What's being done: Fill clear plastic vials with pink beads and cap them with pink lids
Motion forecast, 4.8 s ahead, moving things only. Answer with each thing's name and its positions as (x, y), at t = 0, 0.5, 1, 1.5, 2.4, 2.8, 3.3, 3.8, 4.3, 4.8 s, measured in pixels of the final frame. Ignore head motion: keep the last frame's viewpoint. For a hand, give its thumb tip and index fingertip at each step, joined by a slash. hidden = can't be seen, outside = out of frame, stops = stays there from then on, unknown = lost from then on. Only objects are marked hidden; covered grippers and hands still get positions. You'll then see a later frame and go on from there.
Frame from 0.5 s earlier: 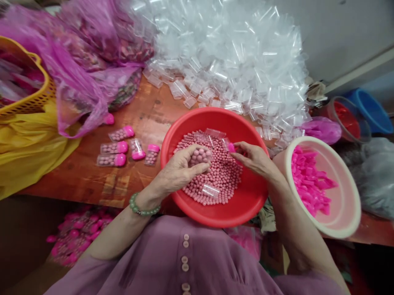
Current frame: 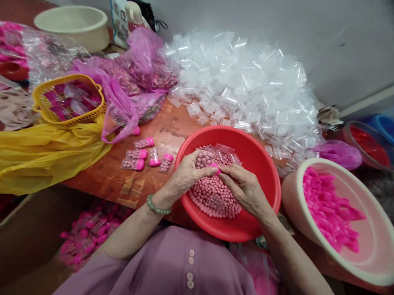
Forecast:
clear plastic vial with pink beads: (205, 159) (205, 161) (206, 164) (212, 158) (214, 163) (211, 165) (213, 163) (213, 161) (208, 157) (206, 153)
pink lid: (214, 169) (223, 170) (232, 155) (233, 148) (225, 154) (220, 160) (228, 156) (228, 148) (210, 143) (209, 141)
left hand: (220, 169)/(213, 160) (224, 171)/(213, 163) (209, 156)/(216, 156) (221, 166)/(227, 157) (223, 170)/(217, 173) (222, 171)/(216, 175) (221, 167)/(218, 171) (222, 169)/(222, 162) (219, 164)/(220, 158) (218, 156)/(219, 152)
right hand: (221, 175)/(213, 171) (223, 173)/(229, 167) (232, 159)/(228, 146) (233, 151)/(231, 138) (227, 160)/(225, 145) (225, 164)/(216, 151) (233, 159)/(223, 149) (232, 150)/(227, 139) (212, 143)/(209, 137) (213, 142)/(210, 138)

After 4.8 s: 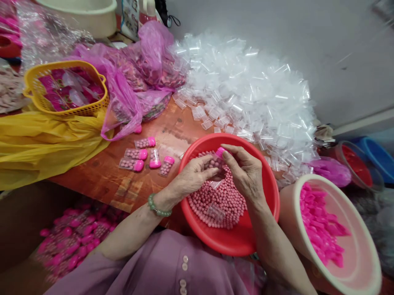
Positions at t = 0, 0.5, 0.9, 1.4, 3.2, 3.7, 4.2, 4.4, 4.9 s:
clear plastic vial with pink beads: (215, 163) (215, 166) (218, 166) (211, 175) (229, 167) (224, 167) (219, 173) (209, 171) (149, 148)
pink lid: (220, 152) (219, 155) (221, 156) (214, 162) (234, 156) (227, 155) (216, 158) (211, 159) (155, 143)
left hand: (229, 169)/(228, 164) (225, 170)/(228, 168) (227, 172)/(226, 171) (213, 149)/(224, 160) (217, 154)/(225, 158) (222, 141)/(239, 159) unknown
right hand: (224, 153)/(219, 148) (209, 174)/(217, 147) (211, 175)/(218, 148) (201, 181)/(209, 155) (217, 173)/(235, 145) (210, 177)/(222, 148) (207, 183)/(217, 151) (203, 178)/(211, 144) (221, 183)/(216, 174)

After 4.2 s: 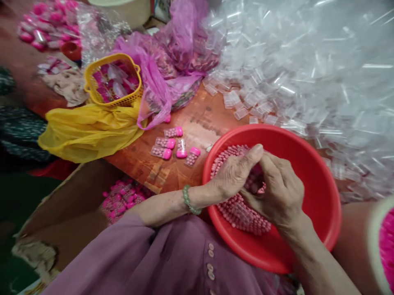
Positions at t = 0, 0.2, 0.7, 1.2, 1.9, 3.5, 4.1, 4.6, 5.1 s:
clear plastic vial with pink beads: (254, 176) (240, 171) (171, 138) (175, 145) stops
pink lid: (248, 157) (243, 157) (175, 132) (176, 138) stops
clear plastic vial with pink beads: hidden hidden (248, 178) (246, 179) (240, 166) (247, 191) (253, 184) (252, 178) (252, 182)
right hand: (235, 183)/(254, 149) (231, 177)/(247, 140) (251, 183)/(247, 172) (245, 184)/(244, 178) (235, 166)/(238, 159) (246, 186)/(237, 181) (263, 194)/(258, 185) (250, 192)/(252, 167) (252, 191)/(255, 181)

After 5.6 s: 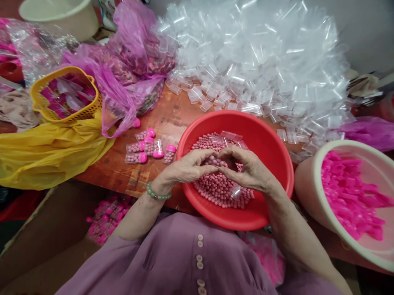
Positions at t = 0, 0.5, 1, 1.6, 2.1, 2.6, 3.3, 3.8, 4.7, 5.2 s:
clear plastic vial with pink beads: (214, 161) (214, 157) (223, 159) (219, 155) (217, 156) (216, 155) (213, 152) (217, 152) (210, 155) (192, 139)
handful of pink lids: hidden hidden hidden hidden hidden hidden (332, 188) (348, 196) (290, 170) (245, 150)
left hand: (222, 170)/(228, 163) (222, 166)/(224, 162) (232, 168)/(231, 161) (230, 162)/(224, 156) (228, 162)/(223, 155) (227, 160)/(224, 156) (222, 157)/(222, 152) (224, 156)/(224, 152) (219, 160)/(219, 154) (200, 139)/(200, 134)
right hand: (220, 168)/(219, 163) (221, 167)/(232, 164) (236, 189)/(232, 183) (236, 188)/(232, 186) (328, 203)/(329, 186) (314, 196)/(324, 180) (313, 195)/(314, 187) (331, 197)/(345, 182) unknown

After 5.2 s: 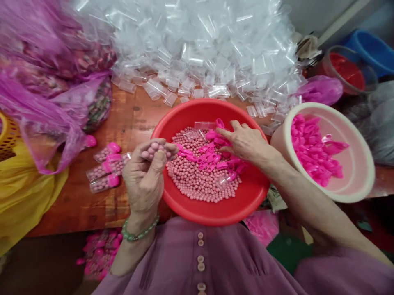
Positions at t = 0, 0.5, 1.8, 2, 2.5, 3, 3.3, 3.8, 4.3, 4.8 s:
clear plastic vial with pink beads: (155, 152) (170, 153) (191, 153) (187, 148) (195, 154) (196, 156) (194, 155) (196, 161) (193, 161) (187, 160)
pink lid: hidden hidden (209, 154) (218, 149) (204, 128) (192, 140) (192, 143) (192, 144) (190, 144) (186, 145)
left hand: (165, 148)/(164, 142) (177, 155)/(176, 146) (205, 156)/(200, 149) (199, 156)/(199, 144) (195, 157)/(207, 143) (196, 155)/(207, 148) (194, 153)/(204, 153) (193, 152)/(203, 155) (186, 144)/(200, 153) (178, 130)/(195, 144)
right hand: (220, 147)/(217, 129) (177, 148)/(179, 147) (209, 159)/(201, 155) (211, 154)/(216, 148) (206, 129)/(209, 121) (192, 142)/(195, 139) (192, 155)/(185, 139) (185, 168)/(180, 135) (183, 168)/(175, 137) (182, 168)/(171, 138)

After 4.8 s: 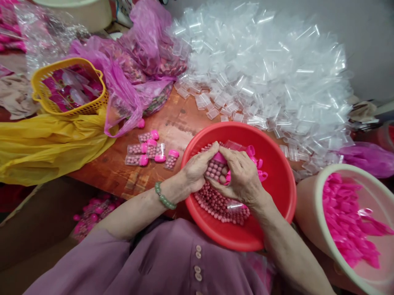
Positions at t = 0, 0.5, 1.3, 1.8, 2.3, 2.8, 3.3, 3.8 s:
clear plastic vial with pink beads: (215, 170) (215, 168) (135, 148) stops
pink lid: (219, 157) (218, 154) (143, 140) stops
clear plastic vial with pink beads: hidden hidden (212, 162) (214, 165) (219, 150) (207, 159) (204, 170) (218, 166)
left hand: (219, 142)/(229, 159) (214, 141)/(223, 162) (195, 164)/(200, 155) (207, 174)/(213, 173) (206, 173)/(213, 173) (207, 173)/(213, 172) (197, 168)/(206, 151) (219, 173)/(225, 153)
right hand: (210, 175)/(215, 146) (209, 174)/(215, 143) (211, 165)/(215, 163) (217, 170)/(216, 168) (219, 151)/(217, 148) (207, 163)/(205, 166) (203, 180)/(195, 169) (221, 178)/(208, 164)

